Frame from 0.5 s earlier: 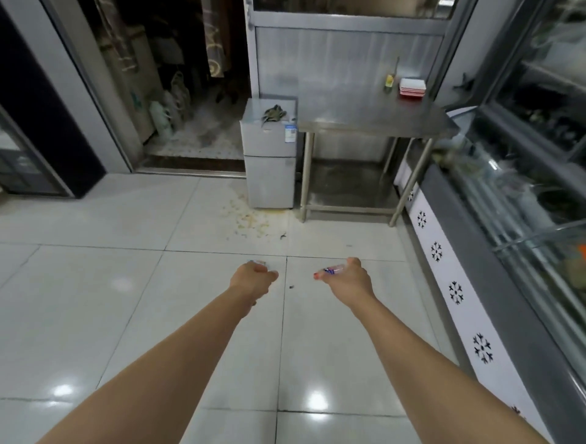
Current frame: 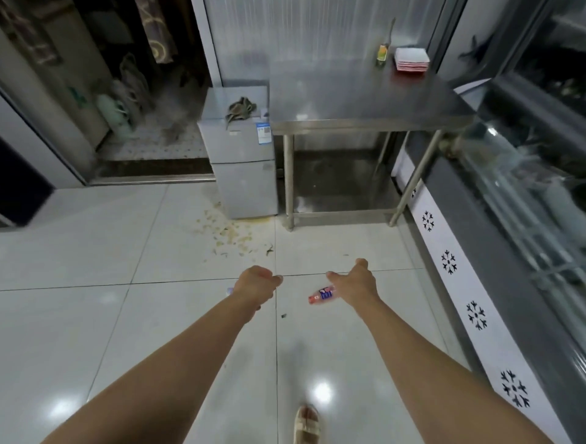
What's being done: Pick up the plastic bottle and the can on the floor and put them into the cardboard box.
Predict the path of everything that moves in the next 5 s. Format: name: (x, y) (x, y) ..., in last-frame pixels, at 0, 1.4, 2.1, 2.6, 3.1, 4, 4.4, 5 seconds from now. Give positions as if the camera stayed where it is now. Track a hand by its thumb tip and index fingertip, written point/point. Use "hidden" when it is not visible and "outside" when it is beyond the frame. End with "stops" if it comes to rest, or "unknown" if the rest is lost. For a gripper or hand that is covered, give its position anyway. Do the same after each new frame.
pink plastic bottle with blue label: (326, 294) (326, 294) (327, 291) (285, 276) (268, 285) (275, 286) (276, 281) (285, 226)
light blue and green drink can: (242, 291) (242, 291) (242, 291) (242, 291) (240, 293) (250, 305) (250, 289) (251, 223)
left hand: (280, 274)/(277, 280) (310, 264)/(307, 264) (299, 281)/(296, 281) (267, 274)/(263, 274) (243, 296)/(243, 285) (254, 311)/(250, 299) (255, 295)/(249, 285) (256, 226)/(247, 220)
right hand: (331, 270)/(355, 263) (323, 272)/(337, 278) (319, 286)/(334, 294) (278, 275)/(293, 274) (260, 286)/(274, 282) (268, 287)/(281, 282) (268, 282)/(283, 277) (276, 226)/(292, 222)

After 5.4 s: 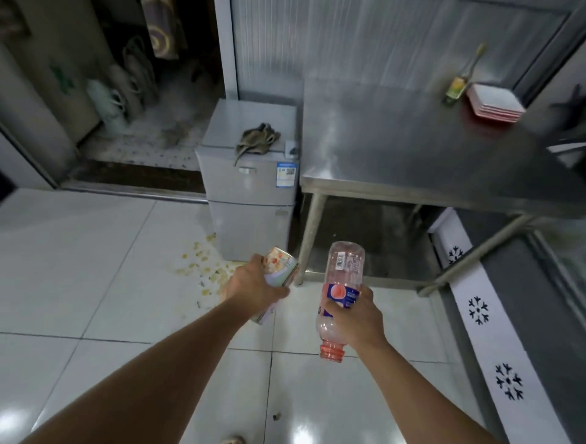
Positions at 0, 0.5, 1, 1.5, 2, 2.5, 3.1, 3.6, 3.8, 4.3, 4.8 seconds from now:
pink plastic bottle with blue label: (341, 297) (429, 291) outside hidden hidden hidden hidden hidden hidden hidden hidden
light blue and green drink can: (272, 283) (334, 266) outside hidden hidden hidden hidden hidden hidden hidden hidden
left hand: (290, 285)/(266, 261) (355, 273)/(326, 239) outside unknown
right hand: (322, 297)/(351, 283) (405, 288)/(441, 280) outside unknown

